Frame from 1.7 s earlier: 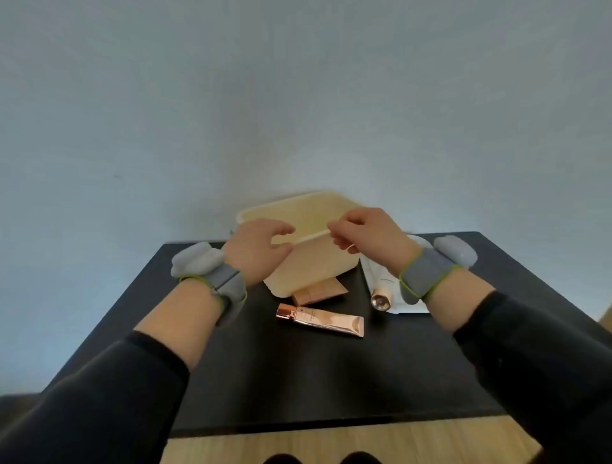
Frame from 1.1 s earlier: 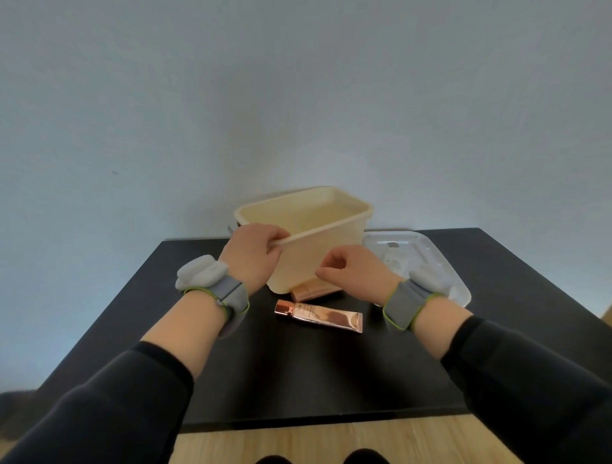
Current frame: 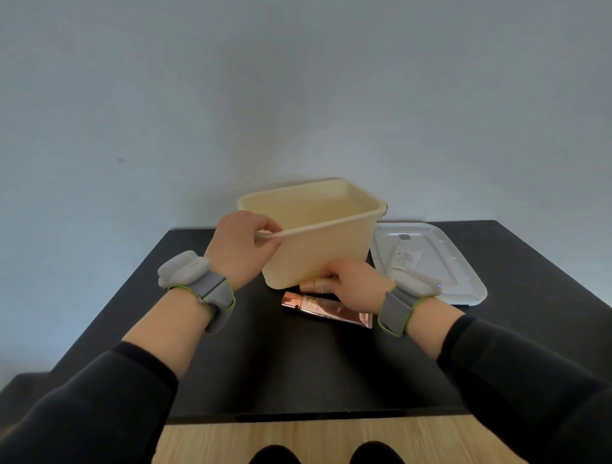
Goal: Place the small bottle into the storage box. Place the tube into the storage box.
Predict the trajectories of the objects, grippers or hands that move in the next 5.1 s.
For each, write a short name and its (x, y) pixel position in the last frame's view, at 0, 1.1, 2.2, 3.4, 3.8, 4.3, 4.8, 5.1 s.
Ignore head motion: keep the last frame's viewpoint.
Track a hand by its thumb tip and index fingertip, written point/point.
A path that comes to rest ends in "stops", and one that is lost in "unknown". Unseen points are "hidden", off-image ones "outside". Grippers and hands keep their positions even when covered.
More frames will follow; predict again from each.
small peach cosmetic tube: (323, 285) (348, 209) hidden hidden hidden hidden hidden hidden
white tube with gold cap: (404, 262) (404, 262) (404, 262) (404, 262) (413, 277) (413, 247) (394, 191) (346, 204)
left hand: (278, 235)/(280, 231) (265, 232)/(271, 229) (266, 234)/(271, 221) (278, 226)/(262, 214) (278, 226)/(258, 214) (277, 225)/(258, 215) (277, 224)/(258, 229) (277, 224)/(257, 237)
right hand: (323, 283)/(321, 275) (354, 206)/(357, 190) (367, 205)/(361, 201) (376, 265)/(408, 241) (387, 266)/(409, 243) (400, 230)/(416, 225) (385, 196)/(406, 175) (352, 202)/(357, 179)

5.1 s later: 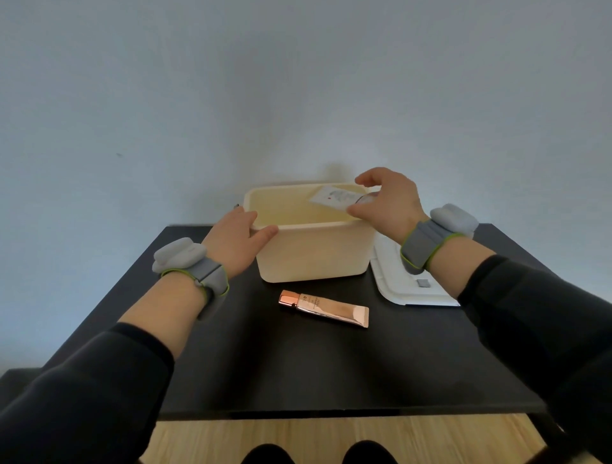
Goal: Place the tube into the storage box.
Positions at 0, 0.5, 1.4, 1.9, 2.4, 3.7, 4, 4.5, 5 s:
white tube with gold cap: (346, 200) (344, 212) (329, 220) hidden hidden hidden hidden hidden hidden
shiny rose-gold tube: (324, 308) (324, 308) (324, 308) (324, 308) (324, 308) (317, 306) (318, 309) (326, 279) (334, 196)
left hand: (275, 222)/(254, 235) (274, 221)/(256, 233) (275, 221)/(252, 235) (275, 221)/(256, 232) (273, 224)/(257, 226) (286, 247)/(279, 215) (286, 250)/(279, 217) (271, 233)/(278, 221) (268, 226)/(280, 218)
right hand: (350, 201)/(355, 179) (341, 196)/(356, 188) (326, 209)/(338, 207) (340, 201)/(340, 207) (340, 202)/(340, 207) (307, 317)/(306, 295) (321, 312)/(309, 298) (327, 279)/(316, 275) (344, 203)/(327, 190)

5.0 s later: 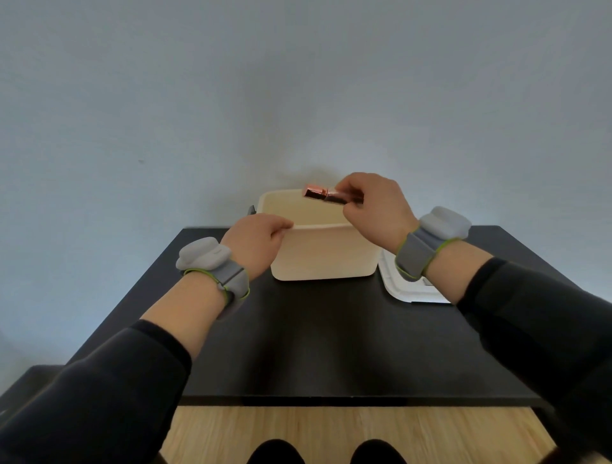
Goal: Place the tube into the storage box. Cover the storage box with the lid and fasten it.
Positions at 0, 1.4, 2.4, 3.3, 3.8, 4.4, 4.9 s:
white lid with gray handle: (427, 263) (427, 263) (427, 263) (427, 263) (427, 263) (435, 240) (443, 197)
left hand: (280, 225)/(291, 218) (280, 224)/(292, 220) (306, 229)/(308, 215) (372, 265)/(378, 264) (395, 288)/(398, 279) (428, 272)/(430, 232) (418, 264)/(411, 222)
right hand: (352, 203)/(335, 191) (349, 215)/(337, 217) (377, 218)/(371, 212) (415, 283)/(412, 281) (429, 300)/(427, 297) (471, 257)/(469, 253) (493, 214)/(493, 211)

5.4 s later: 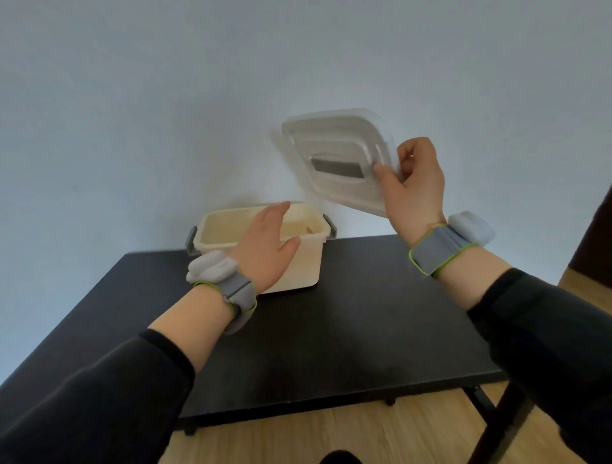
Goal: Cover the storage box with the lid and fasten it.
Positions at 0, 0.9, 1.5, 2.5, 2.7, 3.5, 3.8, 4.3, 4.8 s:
cream plastic storage box: (263, 248) (263, 248) (263, 248) (263, 248) (263, 248) (267, 249) (268, 249) (275, 255) (281, 285)
white lid with gray handle: (341, 163) (269, 184) (265, 196) (268, 226) (267, 226) (269, 226) (270, 226) (278, 230) (284, 248)
left hand: (296, 233)/(286, 197) (200, 202)/(207, 211) (202, 199)/(194, 222) (212, 229)/(205, 243) (210, 232)/(206, 246) (218, 229)/(215, 238) (217, 229)/(213, 246) (221, 235)/(217, 253) (217, 258)/(212, 281)
right hand: (381, 166)/(396, 162) (324, 159)/(332, 157) (317, 195)/(323, 192) (319, 224)/(323, 238) (320, 223)/(328, 236) (316, 224)/(326, 224) (318, 223)/(328, 226) (330, 231)/(340, 232) (344, 252)/(353, 256)

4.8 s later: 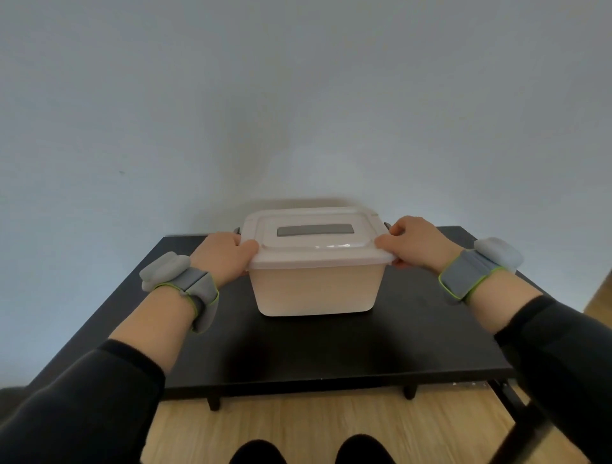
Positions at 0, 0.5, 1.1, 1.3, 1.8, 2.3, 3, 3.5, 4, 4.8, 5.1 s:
cream plastic storage box: (317, 269) (320, 282) (322, 282) (322, 283) (322, 283) (321, 283) (320, 284) (320, 285) (320, 284) (321, 262) (321, 249)
white lid with gray handle: (316, 234) (319, 245) (321, 244) (321, 245) (321, 246) (320, 246) (320, 246) (320, 247) (320, 246) (321, 228) (321, 218)
left hand: (254, 241)/(249, 263) (251, 250)/(243, 266) (259, 250)/(252, 256) (257, 249)/(250, 256) (258, 250)/(252, 259) (257, 249)/(248, 259) (255, 251)/(236, 265) (255, 250)/(240, 266) (254, 248)/(250, 247) (259, 226)/(255, 238) (262, 217)/(260, 227)
right hand: (377, 239)/(386, 244) (383, 250)/(395, 248) (383, 247)/(395, 244) (382, 251)/(395, 263) (386, 249)/(390, 259) (390, 248)/(389, 258) (390, 249)/(391, 257) (391, 249)/(392, 258) (389, 246)/(389, 256) (381, 230)/(387, 241) (376, 220)/(378, 234)

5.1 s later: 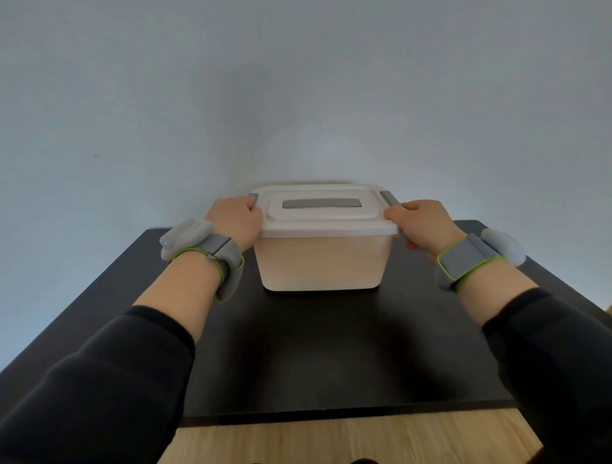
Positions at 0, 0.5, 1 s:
cream plastic storage box: (322, 244) (319, 226) (317, 218)
white lid with gray handle: (322, 208) (319, 193) (316, 188)
left hand: (253, 205)/(251, 217) (257, 189)/(256, 188) (257, 184)/(257, 186)
right hand: (387, 210)/(389, 226) (374, 196)/(376, 203) (369, 188)/(367, 197)

